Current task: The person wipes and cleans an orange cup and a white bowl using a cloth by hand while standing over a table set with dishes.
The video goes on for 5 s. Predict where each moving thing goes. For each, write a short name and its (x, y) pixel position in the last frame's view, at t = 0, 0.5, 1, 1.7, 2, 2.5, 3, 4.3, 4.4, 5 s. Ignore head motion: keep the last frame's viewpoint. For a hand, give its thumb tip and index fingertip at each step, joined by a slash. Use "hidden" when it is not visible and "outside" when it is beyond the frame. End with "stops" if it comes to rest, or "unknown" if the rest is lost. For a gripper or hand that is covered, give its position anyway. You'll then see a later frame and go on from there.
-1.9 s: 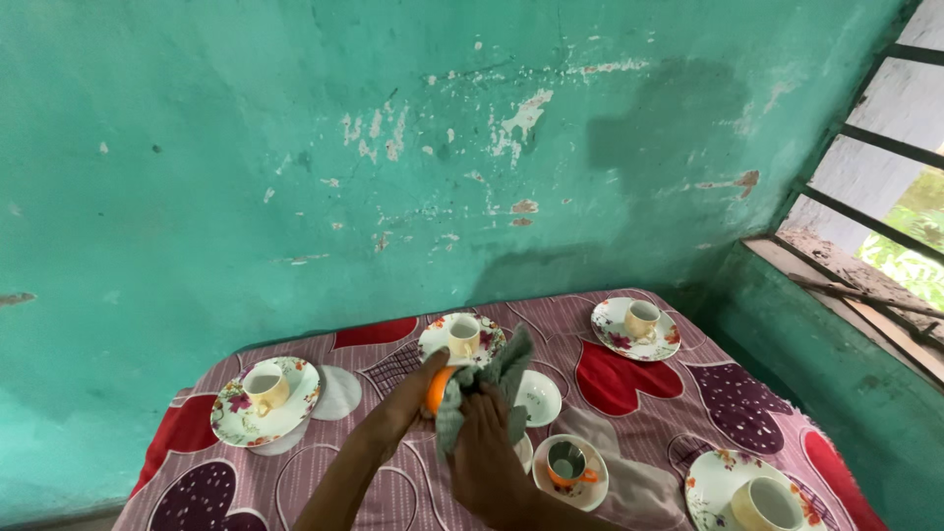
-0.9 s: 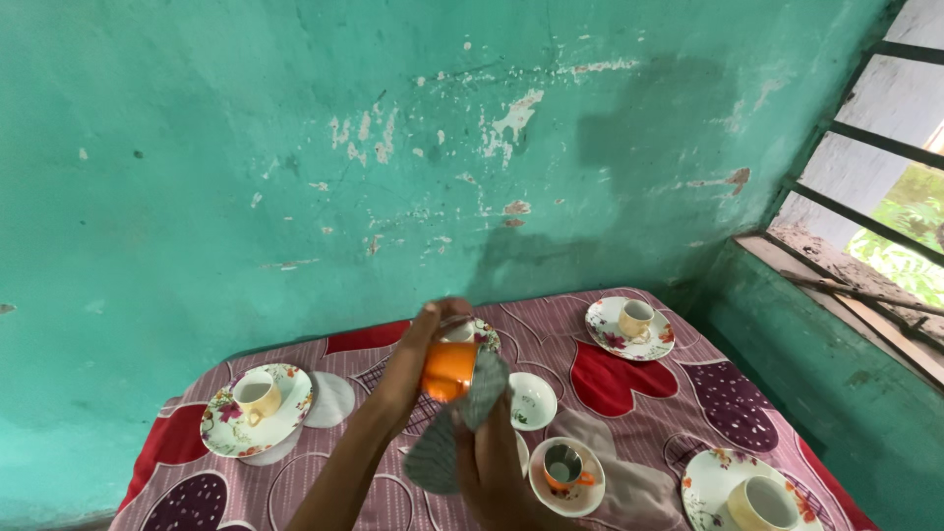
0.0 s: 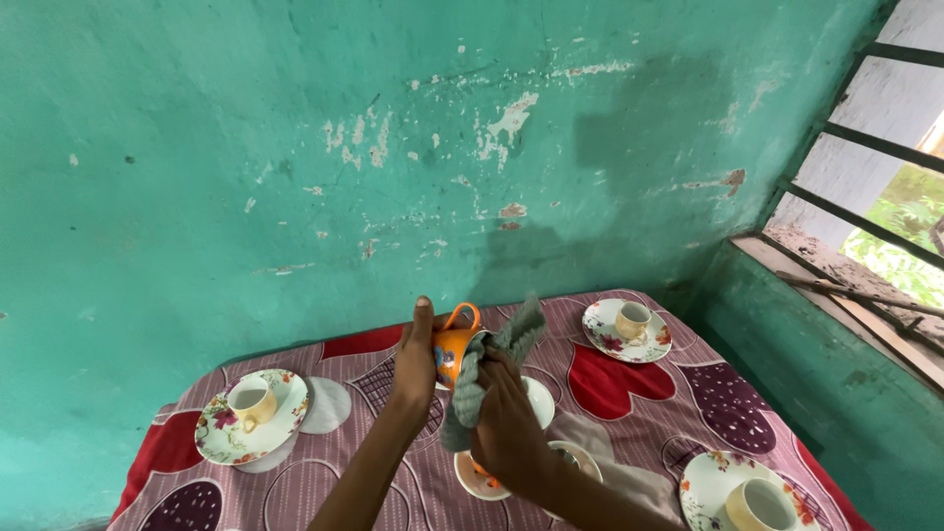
orange cup with blue flowers: (454, 353) (470, 378) (475, 367) (461, 353) (462, 366) (446, 292) (461, 289) (432, 317) (435, 319) (453, 344)
grey-green knitted cloth: (476, 376) (499, 398) (477, 432) (471, 402) (485, 385) (479, 325) (444, 370) (444, 369) (448, 361) (481, 369)
left hand: (421, 301)/(463, 321) (454, 322)/(476, 331) (460, 330)/(496, 357) (438, 306)/(469, 323) (451, 310)/(472, 330) (419, 266)/(458, 266) (434, 256)/(468, 248) (414, 290)/(449, 283) (413, 293)/(448, 287) (426, 319)/(454, 308)
right hand: (469, 409)/(465, 374) (494, 418)/(487, 391) (506, 370)/(489, 379) (480, 406)/(490, 364) (481, 416)/(477, 398) (484, 332)/(483, 297) (463, 319)/(472, 300) (434, 411)/(443, 334) (447, 399)/(450, 330) (478, 397)/(466, 360)

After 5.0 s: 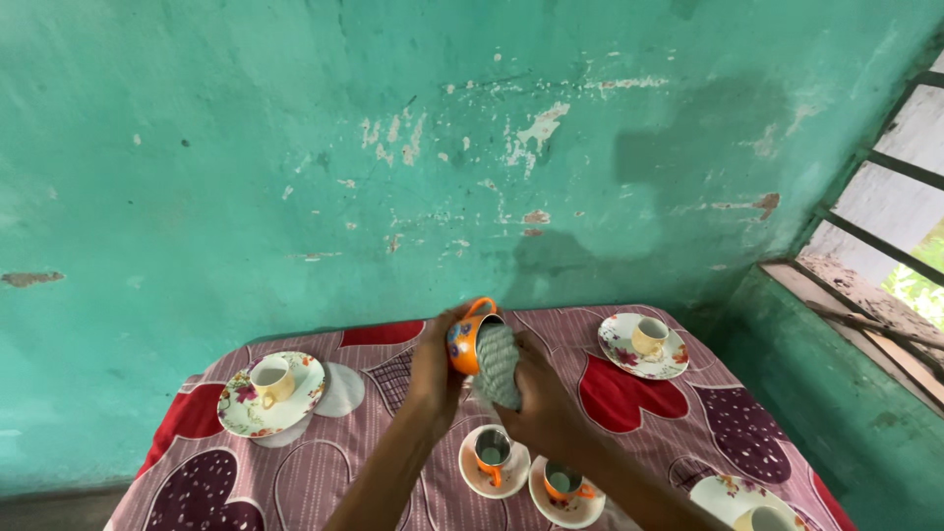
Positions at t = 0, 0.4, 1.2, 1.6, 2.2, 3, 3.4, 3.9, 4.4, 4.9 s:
orange cup with blue flowers: (472, 341) (477, 366) (536, 366) (520, 385) (486, 379) (494, 368) (492, 338) (490, 299) (475, 299) (460, 298)
grey-green knitted cloth: (497, 366) (502, 428) (578, 422) (580, 437) (504, 368) (535, 372) (494, 278) (525, 300) (504, 306) (487, 294)
left hand: (449, 314)/(476, 306) (457, 346)/(489, 351) (513, 375)/(526, 360) (502, 381)/(515, 377) (483, 381)/(479, 366) (500, 366)/(484, 351) (502, 308)/(493, 311) (481, 304)/(470, 277) (469, 305)/(457, 270) (476, 323)/(475, 309)
right hand: (492, 393)/(484, 356) (476, 417)/(483, 378) (555, 403)/(567, 369) (556, 405)/(564, 381) (474, 396)/(492, 361) (548, 342)/(528, 350) (486, 270)/(499, 266) (545, 276)/(530, 271) (533, 277)/(500, 274) (493, 285)/(500, 270)

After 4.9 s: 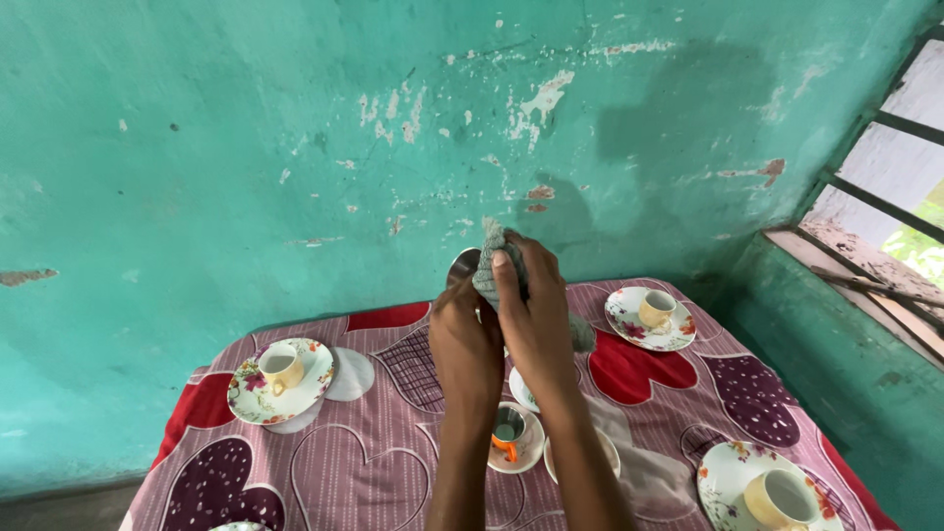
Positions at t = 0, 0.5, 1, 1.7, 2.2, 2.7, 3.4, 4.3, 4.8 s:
orange cup with blue flowers: (469, 271) (493, 276) (494, 305) (491, 310) (534, 320) (487, 312) (561, 317) (482, 320) (491, 329)
grey-green knitted cloth: (497, 265) (526, 316) (588, 280) (518, 334) (562, 316) (512, 297) (575, 350) (515, 323) (527, 336)
left hand: (486, 296)/(485, 282) (492, 296)/(487, 275) (499, 314)/(496, 295) (487, 315)/(489, 301) (514, 314)/(534, 308) (498, 318)/(511, 295) (532, 323)/(526, 269) (501, 304)/(465, 300) (509, 312)/(487, 311)
right hand: (504, 255)/(509, 241) (540, 278)/(523, 287) (644, 280)/(634, 251) (543, 278)/(521, 281) (596, 285)/(565, 280) (524, 282)/(518, 264) (601, 297)/(563, 295) (521, 293)/(525, 286) (551, 306)/(540, 306)

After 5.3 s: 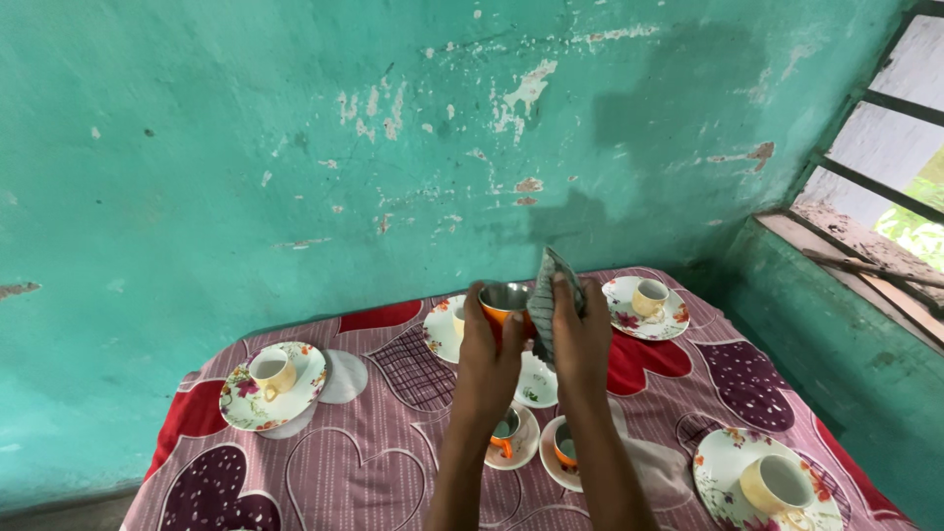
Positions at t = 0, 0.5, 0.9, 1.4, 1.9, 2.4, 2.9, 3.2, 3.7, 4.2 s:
orange cup with blue flowers: (504, 311) (483, 300) (475, 310) (481, 319) (491, 321) (486, 301) (512, 307) (483, 308) (501, 333) (497, 314)
grey-green knitted cloth: (549, 302) (536, 314) (523, 331) (518, 298) (524, 340) (520, 324) (535, 345) (516, 315) (521, 377) (534, 332)
left hand: (521, 321)/(486, 285) (509, 302)/(474, 281) (483, 307)/(447, 289) (489, 329)/(484, 300) (500, 322)/(487, 315) (499, 315)/(489, 298) (493, 306)/(500, 299) (476, 317)/(488, 311) (481, 307)/(497, 322) (487, 318)/(483, 299)
right hand: (563, 278)/(556, 296) (565, 276)/(530, 281) (552, 280)/(525, 288) (507, 283)/(515, 283) (535, 283)/(531, 299) (530, 275)/(515, 274) (560, 280)/(536, 276) (513, 297)/(511, 276) (538, 294)/(508, 304) (559, 291)/(530, 286)

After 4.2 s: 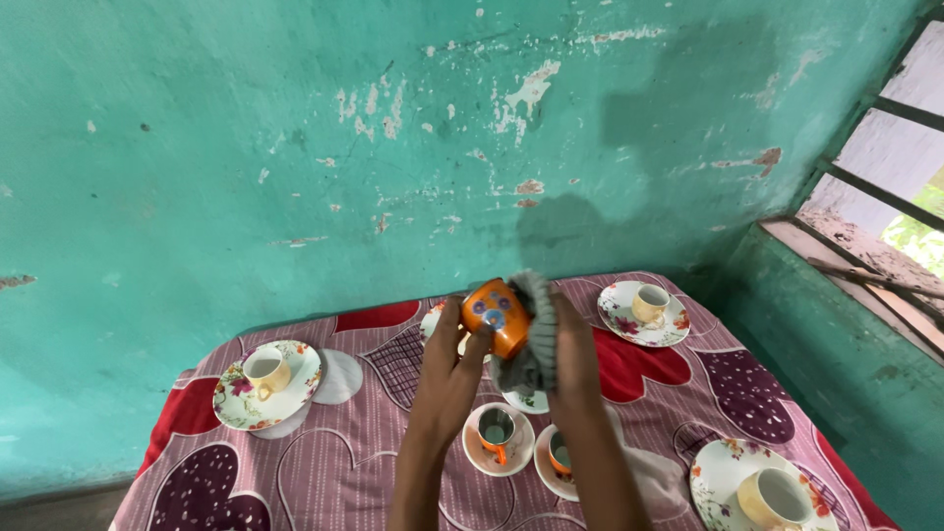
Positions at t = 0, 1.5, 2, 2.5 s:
orange cup with blue flowers: (496, 317) (493, 325) (464, 336) (464, 362)
grey-green knitted cloth: (533, 336) (518, 373) (501, 370) (539, 351)
left hand: (485, 321)/(482, 302) (478, 314)/(485, 314) (445, 326)/(454, 324) (435, 331)/(454, 327)
right hand: (559, 295)/(530, 289) (540, 307)/(513, 318) (497, 320)/(503, 323) (543, 330)/(572, 317)

